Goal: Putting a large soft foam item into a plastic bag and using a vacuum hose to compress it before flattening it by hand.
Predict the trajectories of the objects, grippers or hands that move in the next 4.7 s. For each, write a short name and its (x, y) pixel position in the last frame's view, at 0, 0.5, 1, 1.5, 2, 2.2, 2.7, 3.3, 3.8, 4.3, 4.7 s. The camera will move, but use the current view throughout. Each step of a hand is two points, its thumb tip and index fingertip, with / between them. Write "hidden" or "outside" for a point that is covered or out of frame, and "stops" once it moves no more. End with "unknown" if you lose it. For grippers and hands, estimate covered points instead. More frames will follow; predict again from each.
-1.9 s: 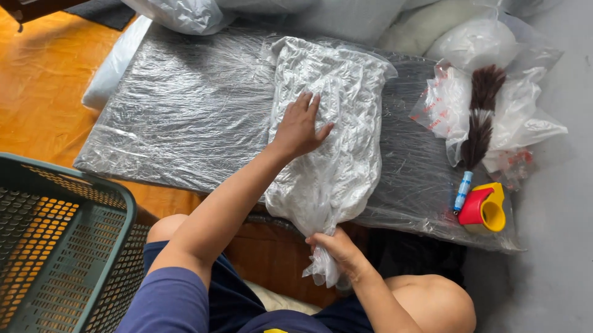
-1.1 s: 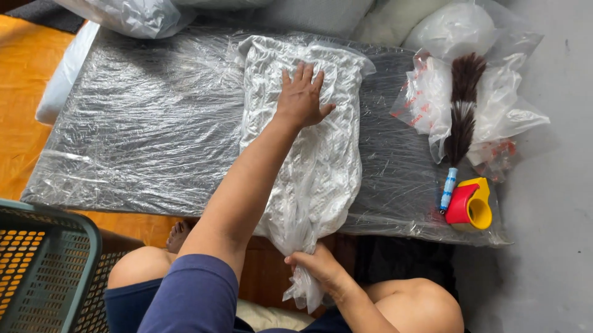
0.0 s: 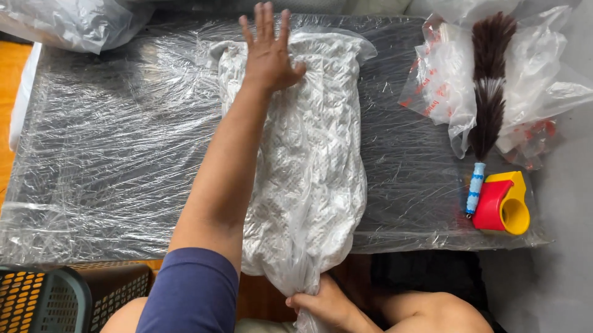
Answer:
white foam item in clear plastic bag: (295, 153) (288, 150) (283, 168) (278, 162) (278, 161) (280, 158) (279, 157) (280, 155) stops
left hand: (305, 68)/(287, 20) (333, 71)/(305, 45) (355, 210)/(342, 153) (353, 213)/(341, 159) (350, 207)/(339, 160) (349, 206)/(339, 161) (345, 191)/(335, 153) (317, 152)/(297, 112) stops
right hand: (294, 303)/(291, 294) (289, 303)/(284, 291) (290, 303)/(288, 293) (287, 299)/(291, 295) (282, 298)/(289, 296) (282, 298)/(288, 294) (279, 295)/(286, 293) (286, 290)/(282, 281) (286, 290)/(280, 285) (286, 294)/(280, 291) (287, 298)/(282, 295)

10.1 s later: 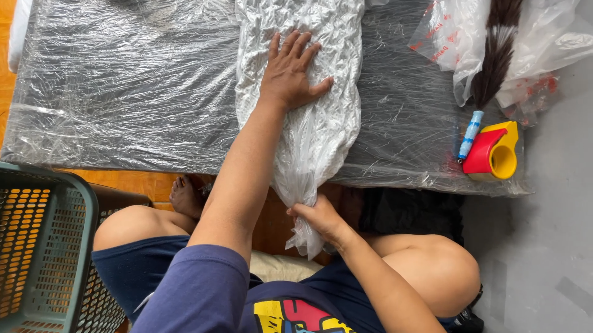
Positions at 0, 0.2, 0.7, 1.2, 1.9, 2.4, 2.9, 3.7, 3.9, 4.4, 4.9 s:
left hand: (332, 80)/(315, 43) (327, 77)/(324, 40) (385, 156)/(370, 114) (338, 125)/(323, 85) (310, 123)/(277, 79) (309, 119)/(276, 78) stops

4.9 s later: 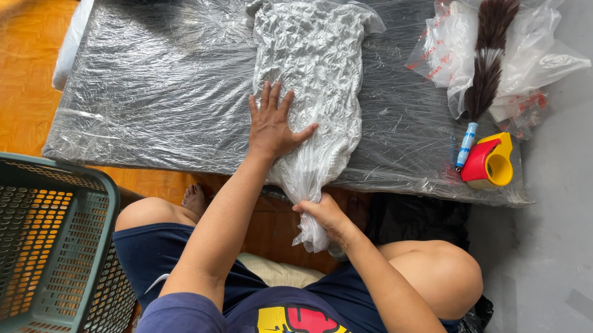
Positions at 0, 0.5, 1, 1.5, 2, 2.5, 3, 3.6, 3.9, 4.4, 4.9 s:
white foam item in clear plastic bag: (309, 94) (309, 96) (309, 95) (309, 96) (310, 95) (309, 86) (308, 85) (307, 86) (304, 85) (310, 81) (311, 87)
gray vacuum hose with nozzle: (335, 249) (336, 249) (335, 249) (336, 249) (339, 250) (328, 245) (322, 244) (315, 252) (311, 255) (312, 263) (312, 271)
left hand: (318, 127)/(291, 94) (318, 127)/(292, 94) (317, 127)/(292, 94) (307, 108)/(279, 84) (291, 94)/(261, 113) (268, 87)/(252, 94) (312, 189)/(308, 196) (320, 194)/(313, 196) (316, 193)/(316, 201) (318, 211)/(317, 214) (317, 218)/(312, 228)
right hand: (295, 209)/(300, 207) (296, 208)/(301, 206) (295, 208)/(300, 206) (297, 205)/(302, 204) (304, 201)/(310, 200) (296, 189)/(302, 190) (291, 183)/(297, 189) (298, 178)/(290, 185) (299, 170)/(297, 184) (303, 163)/(301, 169) (300, 160)/(301, 167)

